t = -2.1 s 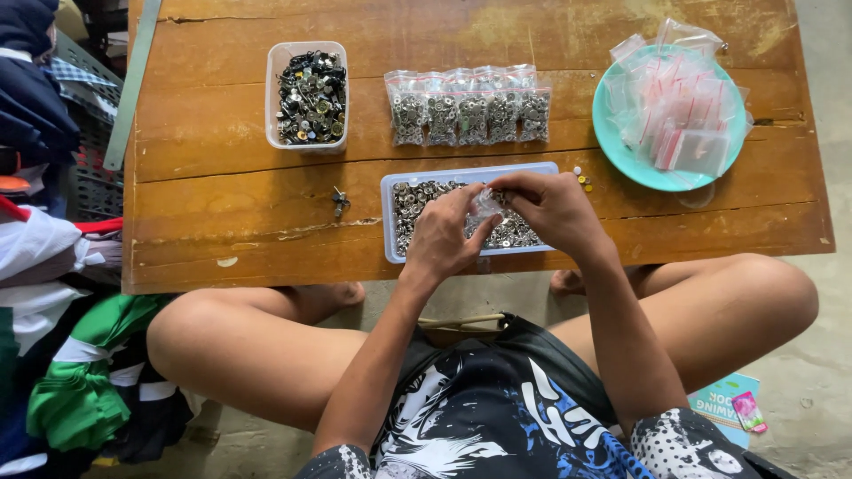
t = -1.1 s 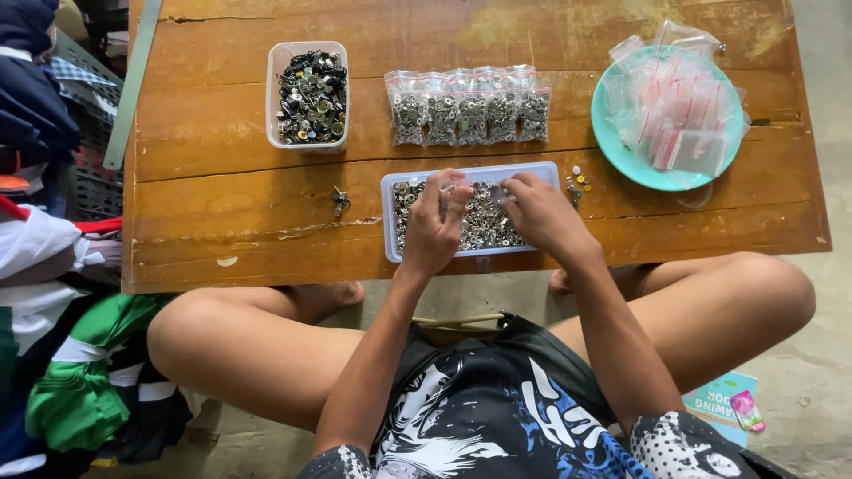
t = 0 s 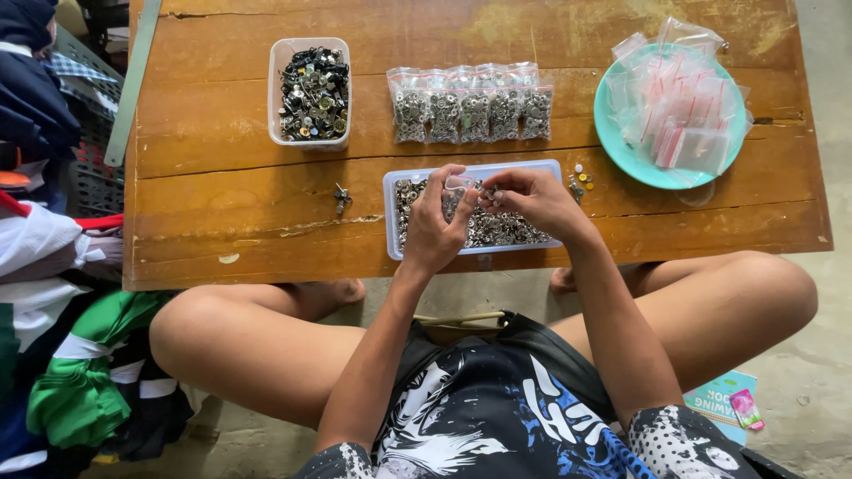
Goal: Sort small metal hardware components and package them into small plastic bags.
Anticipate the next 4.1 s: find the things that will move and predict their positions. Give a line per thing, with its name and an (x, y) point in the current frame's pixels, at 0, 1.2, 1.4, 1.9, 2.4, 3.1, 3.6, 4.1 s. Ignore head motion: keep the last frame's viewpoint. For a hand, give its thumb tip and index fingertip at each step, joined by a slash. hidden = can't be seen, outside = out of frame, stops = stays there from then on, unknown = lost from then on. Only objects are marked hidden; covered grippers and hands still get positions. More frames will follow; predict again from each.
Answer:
small clear zip bag of metal snaps: (455, 198) (481, 209) (481, 208) (481, 207) (479, 207) (464, 201) stops
left hand: (477, 191)/(463, 167) (497, 216)/(486, 184) (496, 216)/(484, 183) (494, 215)/(486, 184) (499, 217)/(488, 184) (485, 196)/(479, 175) (484, 196)/(461, 163) (483, 196)/(464, 173)
right hand: (496, 195)/(483, 182) (525, 193)/(496, 179) (521, 194)/(494, 181) (504, 200)/(488, 183) (496, 196)/(485, 187) (489, 207)/(484, 191) (482, 224)/(473, 218) (490, 213)/(482, 204)

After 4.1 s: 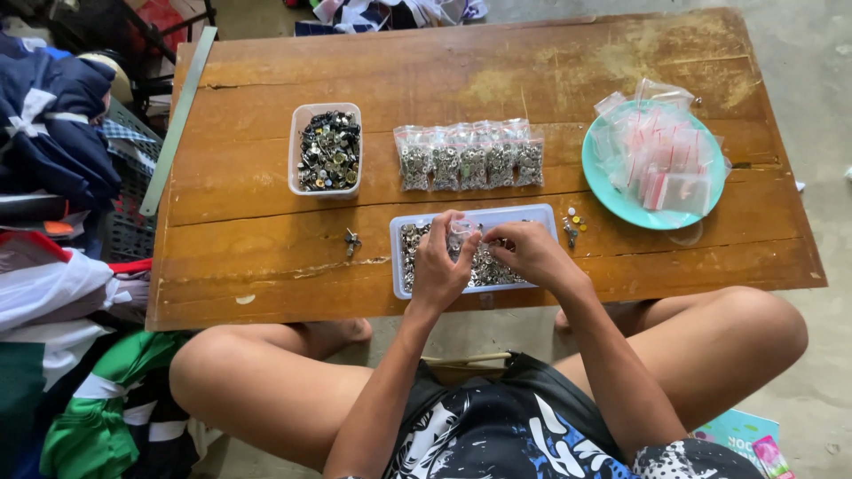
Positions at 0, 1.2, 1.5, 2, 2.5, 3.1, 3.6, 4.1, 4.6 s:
small clear zip bag of metal snaps: (461, 238) (465, 240) (468, 246) (469, 250) (471, 253) (473, 252) (471, 251) (462, 242) (469, 241)
left hand: (482, 235)/(464, 215) (487, 237)/(475, 224) (495, 248)/(484, 229) (492, 254)/(482, 240) (497, 260)/(484, 246) (496, 259)/(482, 245) (493, 252)/(480, 240) (467, 256)/(470, 217) (480, 247)/(472, 204)
right hand: (491, 252)/(483, 243) (493, 235)/(490, 224) (482, 241)/(474, 233) (487, 244)/(475, 241) (488, 247)/(484, 246) (485, 241)/(482, 241) (478, 244)/(477, 239) (487, 239)/(480, 240) (490, 240)/(486, 242)

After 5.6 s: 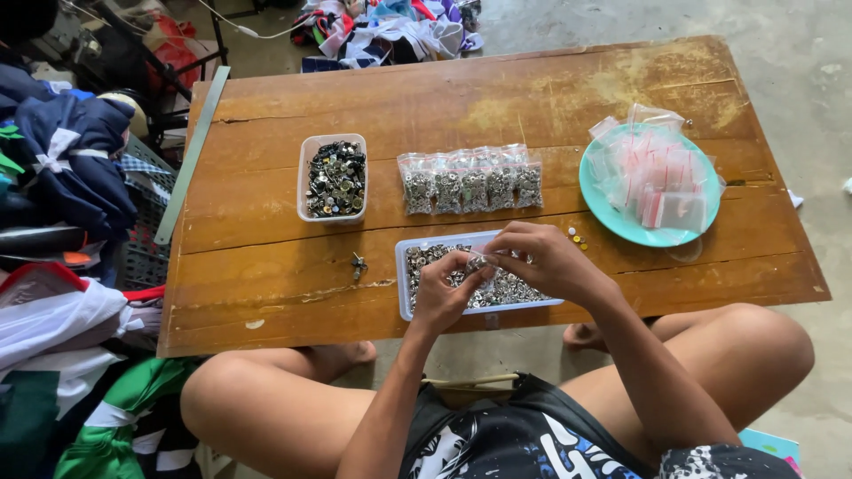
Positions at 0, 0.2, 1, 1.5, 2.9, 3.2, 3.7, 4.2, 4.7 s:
small clear zip bag of metal snaps: (475, 265) (479, 263) (480, 263) (479, 264) (463, 258) (461, 258) (455, 258) (469, 265) (476, 266)
left hand: (494, 272)/(488, 266) (496, 271)/(494, 270) (499, 278)/(492, 263) (500, 273)/(491, 265) (481, 264)/(475, 247) (485, 258)/(477, 249) (483, 256)/(460, 228) (494, 270)/(482, 246) (497, 274)/(484, 248)
right hand: (494, 261)/(483, 256) (495, 260)/(488, 257) (496, 257)/(490, 257) (493, 258)/(486, 258) (513, 253)/(512, 244) (478, 283)/(473, 258) (483, 281)/(472, 270) (488, 275)/(491, 268) (490, 270)/(487, 261)

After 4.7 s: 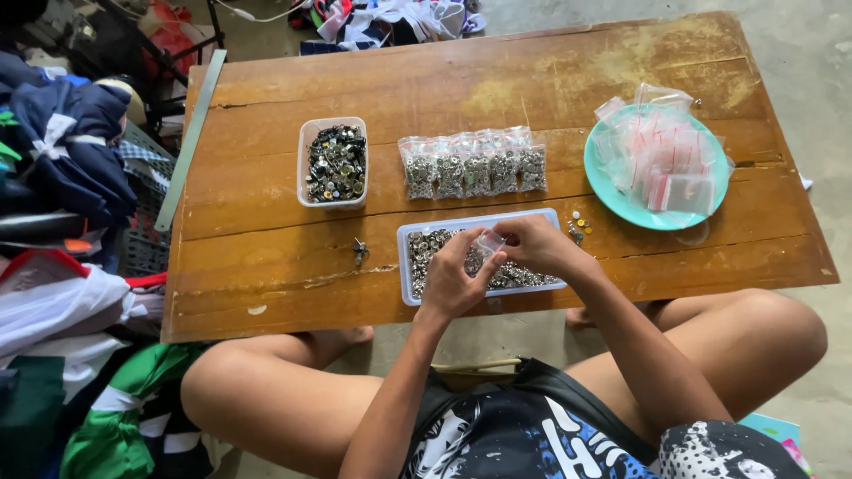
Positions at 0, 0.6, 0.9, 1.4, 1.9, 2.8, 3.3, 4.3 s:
left hand: (505, 256)/(491, 231) (506, 263)/(495, 231) (504, 257)/(490, 231) (510, 261)/(497, 234) (511, 261)/(502, 239) (503, 262)/(490, 209) (512, 265)/(504, 235) (510, 261)/(500, 257)
right hand: (497, 254)/(494, 244) (509, 224)/(494, 220) (512, 222)/(497, 215) (513, 236)/(487, 237) (499, 237)/(484, 238) (496, 248)/(494, 249) (504, 245)/(500, 248) (504, 252)/(506, 239)

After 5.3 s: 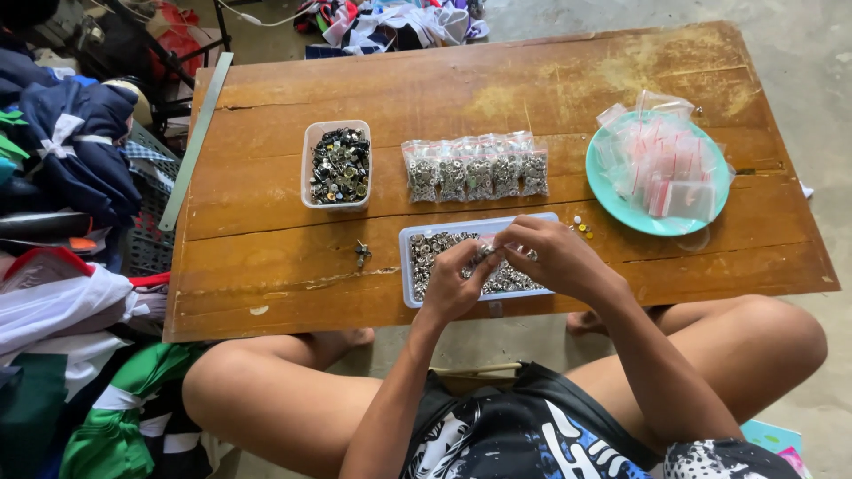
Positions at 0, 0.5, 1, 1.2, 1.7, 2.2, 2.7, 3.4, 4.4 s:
left hand: (504, 258)/(496, 262) (503, 253)/(500, 247) (507, 263)/(493, 225) (505, 260)/(490, 232) (501, 248)/(483, 229) (506, 254)/(483, 230) (508, 258)/(489, 240) (510, 258)/(495, 245) (509, 258)/(496, 243)
right hand: (504, 253)/(496, 251) (509, 253)/(503, 247) (492, 257)/(495, 254) (496, 248)/(489, 235) (486, 276)/(488, 263) (499, 258)/(502, 253) (497, 261)/(503, 256) (500, 262)/(499, 258) (512, 240)/(495, 240)

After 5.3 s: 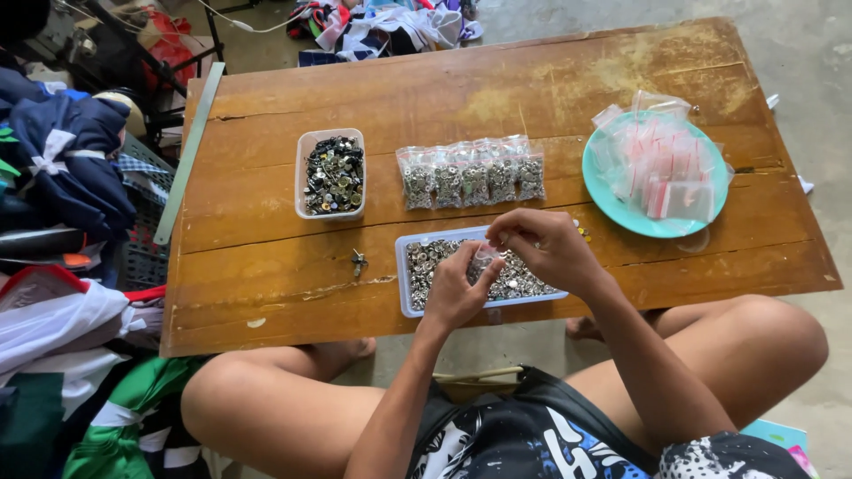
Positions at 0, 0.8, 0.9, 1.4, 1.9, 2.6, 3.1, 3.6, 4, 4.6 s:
left hand: (506, 262)/(493, 255) (495, 251)/(494, 251) (493, 251)/(491, 248) (486, 244)/(487, 244) (498, 253)/(491, 247) (497, 256)/(489, 247) (504, 259)/(495, 248) (500, 256)/(491, 247) (502, 256)/(483, 247) (493, 265)/(483, 240)
right hand: (501, 235)/(486, 231) (499, 272)/(496, 274) (501, 269)/(499, 269) (494, 266)/(492, 273) (502, 261)/(501, 263) (500, 245)/(492, 240) (491, 237)/(475, 236) (492, 240)/(475, 239) (495, 240)/(477, 238) (488, 257)/(484, 256)

